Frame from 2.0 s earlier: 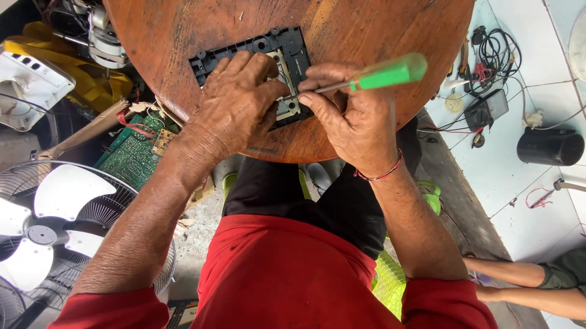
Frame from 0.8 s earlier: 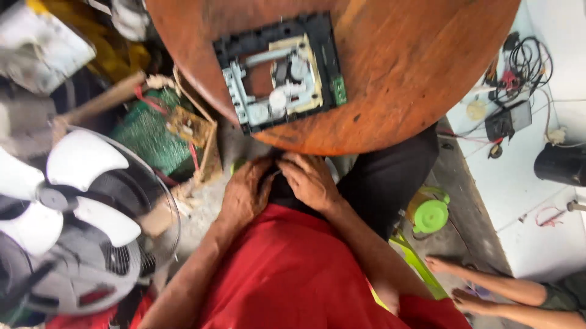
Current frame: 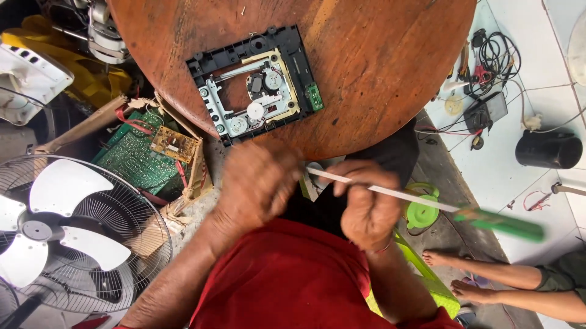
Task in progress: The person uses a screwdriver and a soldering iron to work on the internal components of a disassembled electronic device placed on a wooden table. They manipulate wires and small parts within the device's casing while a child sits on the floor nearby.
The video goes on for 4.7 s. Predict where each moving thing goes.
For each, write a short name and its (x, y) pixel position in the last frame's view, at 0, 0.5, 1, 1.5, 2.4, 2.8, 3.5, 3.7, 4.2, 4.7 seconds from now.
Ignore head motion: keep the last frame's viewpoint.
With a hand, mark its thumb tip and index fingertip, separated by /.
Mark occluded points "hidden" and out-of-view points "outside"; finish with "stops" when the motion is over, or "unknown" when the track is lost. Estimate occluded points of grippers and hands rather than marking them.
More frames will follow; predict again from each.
green-handled screwdriver: (440, 207) (396, 117) (391, 111) (392, 113) (382, 103) (412, 121) (458, 133) (453, 137) (376, 167) (347, 189)
black disc drive mechanism: (255, 85) (262, 86) (262, 85) (261, 83) (260, 82) (263, 83) (269, 92) (269, 92) (268, 89) (271, 86)
left hand: (294, 170)/(296, 155) (276, 114)/(267, 101) (275, 114)/(266, 101) (276, 111)/(265, 100) (278, 111)/(273, 95) (283, 106)/(291, 105) (287, 32)/(279, 37) (282, 16)/(278, 13) (265, 125)/(257, 107) (266, 124)/(261, 109)
right hand: (356, 178)/(344, 176) (324, 100)/(323, 97) (322, 103)/(323, 97) (321, 101)/(322, 96) (318, 103)/(313, 87) (336, 104)/(337, 92) (373, 119)/(384, 112) (369, 120)/(382, 115) (333, 144)/(339, 143) (317, 162)/(320, 156)

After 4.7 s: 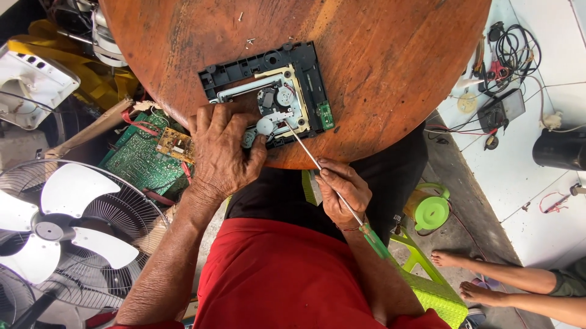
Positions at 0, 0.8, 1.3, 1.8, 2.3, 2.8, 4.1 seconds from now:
green-handled screwdriver: (346, 204) (335, 193) (334, 189) (331, 198) (326, 200) (352, 199) (445, 166)
metal rod with black end gears: hidden hidden (259, 36) (262, 23) stops
left hand: (262, 138)/(257, 123) (225, 74)/(229, 77) (239, 43)/(238, 49) (246, 110)/(245, 103) (247, 118)/(241, 118) (260, 133)/(250, 114) (250, 116)/(243, 116)
right hand: (315, 175)/(318, 169) (313, 175)/(318, 168) (314, 174)/(318, 166) (311, 175)/(314, 169) (307, 176)/(310, 171) (318, 176)/(322, 166) (384, 148)/(372, 145)

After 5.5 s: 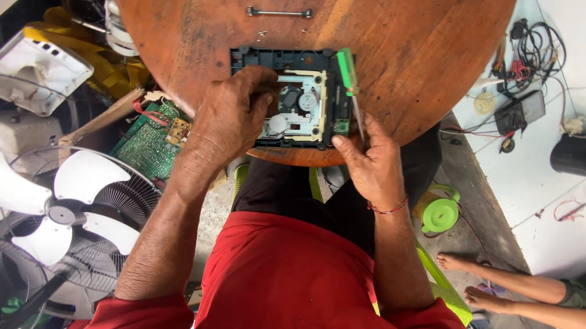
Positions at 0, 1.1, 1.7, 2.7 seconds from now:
green-handled screwdriver: (354, 101) (375, 69) (476, 112) (411, 247)
black disc drive mechanism: (289, 99) (295, 83) (274, 16) (273, 28)
left hand: (270, 99)/(275, 80) (264, 158)/(256, 113) (245, 99)/(240, 80) (244, 93)/(251, 77)
right hand: (333, 137)/(348, 111) (353, 108)/(357, 80) (435, 140)/(421, 122) (419, 262)/(406, 231)

